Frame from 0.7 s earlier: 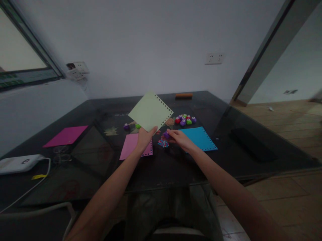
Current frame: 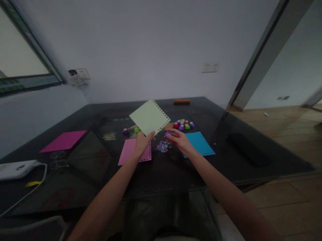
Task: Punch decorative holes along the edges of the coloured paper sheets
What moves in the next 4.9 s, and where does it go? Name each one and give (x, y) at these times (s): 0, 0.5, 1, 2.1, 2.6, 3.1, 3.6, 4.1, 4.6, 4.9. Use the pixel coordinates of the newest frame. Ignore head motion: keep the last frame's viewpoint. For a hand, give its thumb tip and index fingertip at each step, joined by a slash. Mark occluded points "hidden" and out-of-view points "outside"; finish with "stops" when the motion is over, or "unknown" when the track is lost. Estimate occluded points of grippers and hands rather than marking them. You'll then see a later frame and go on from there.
pale green paper sheet: (150, 118) (154, 120) (157, 122) (160, 124) (170, 128) (179, 135) (184, 135) (195, 138) (195, 142) (194, 142)
purple craft punch: (168, 135) (171, 131) (189, 111) (187, 120) hidden hidden hidden (186, 120) stops
left hand: (155, 132)/(154, 134) (158, 135)/(158, 136) (160, 136)/(159, 140) (160, 138)/(160, 136) (167, 143)/(166, 142) (170, 144)/(169, 145) (171, 144)/(168, 135) (179, 147)/(182, 144) (181, 153)/(184, 148) (182, 155)/(184, 148)
right hand: (167, 136)/(166, 131) (168, 135)/(168, 127) (187, 114)/(188, 109) (188, 116)/(185, 116) (191, 129)/(188, 128) (191, 138)/(190, 136) (195, 136)/(196, 135) (204, 138)/(205, 135) (204, 140)/(204, 137) (203, 140)/(203, 138)

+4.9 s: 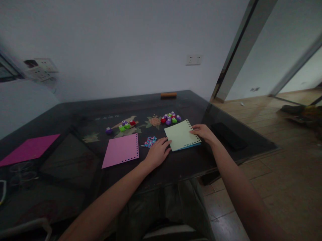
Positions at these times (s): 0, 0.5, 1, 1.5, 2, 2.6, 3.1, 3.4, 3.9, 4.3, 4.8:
left hand: (170, 148)/(172, 142) (170, 149)/(173, 144) (170, 150)/(173, 143) (170, 150)/(172, 143) (169, 151)/(172, 149) (169, 151)/(172, 149) (188, 156)/(190, 152) (192, 155)/(192, 150) (192, 156)/(192, 149) (191, 155)/(192, 150) (184, 155)/(185, 152)
right hand: (190, 132)/(190, 130) (190, 131)/(190, 128) (192, 131)/(192, 128) (193, 129)/(192, 128) (193, 130)/(192, 128) (192, 130)/(191, 129) (186, 124)/(184, 124) (178, 125)/(177, 125) stops

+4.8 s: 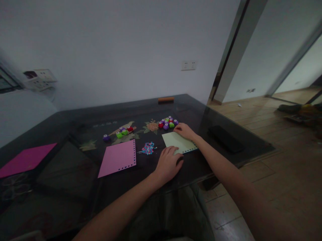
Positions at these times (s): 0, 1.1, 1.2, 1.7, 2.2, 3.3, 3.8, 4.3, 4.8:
light pink paper sheet: (118, 157) (118, 157) (118, 157) (118, 157) (118, 157) (115, 154) (134, 139) (147, 132) (149, 133)
left hand: (182, 161)/(183, 157) (159, 146)/(163, 144) (140, 142)/(144, 140) (113, 148)/(114, 143) (116, 153)/(116, 145) (106, 142)/(106, 139) (127, 141)/(129, 148) (140, 139)/(141, 145) (143, 142)/(142, 147)
right hand: (175, 130)/(174, 131) (176, 128)/(175, 129) (174, 127)/(174, 128) (136, 141)/(136, 140) (130, 148)/(132, 143) (131, 138)/(132, 139) (149, 126)/(152, 127) (155, 139)/(156, 139) (156, 140)/(155, 139)

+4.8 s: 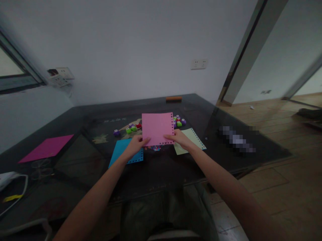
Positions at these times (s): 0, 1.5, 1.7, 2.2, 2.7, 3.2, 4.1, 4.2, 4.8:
light pink paper sheet: (158, 129) (156, 127) (157, 127) (158, 125) (160, 124) stops
left hand: (151, 138)/(150, 143) (150, 138)/(151, 141) (151, 138)/(150, 142) (145, 133)/(145, 140) (139, 133)/(141, 135) (135, 132)/(136, 135) (117, 135)/(119, 130) (116, 135)/(118, 130) (117, 136)/(114, 134)

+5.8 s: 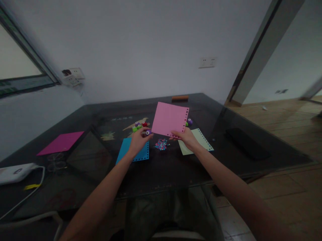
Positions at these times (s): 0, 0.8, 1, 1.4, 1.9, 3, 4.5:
purple craft punch: (147, 133) (161, 138) stops
left hand: (152, 134)/(151, 129) (163, 139)/(163, 135) (164, 140)/(163, 137) (165, 141)/(164, 137) (165, 140)/(164, 136) (162, 138)/(162, 136) (162, 137)/(162, 136)

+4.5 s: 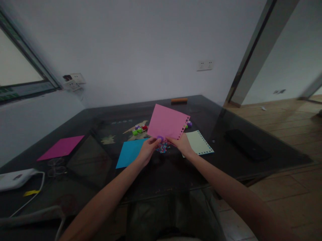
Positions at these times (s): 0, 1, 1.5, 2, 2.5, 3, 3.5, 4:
left hand: (161, 140)/(162, 139) (161, 140)/(161, 138) (161, 139)/(161, 138) (161, 139)/(162, 138) (163, 141)/(163, 141) (161, 146)/(162, 138) (155, 148)/(162, 139) (156, 150)/(162, 141)

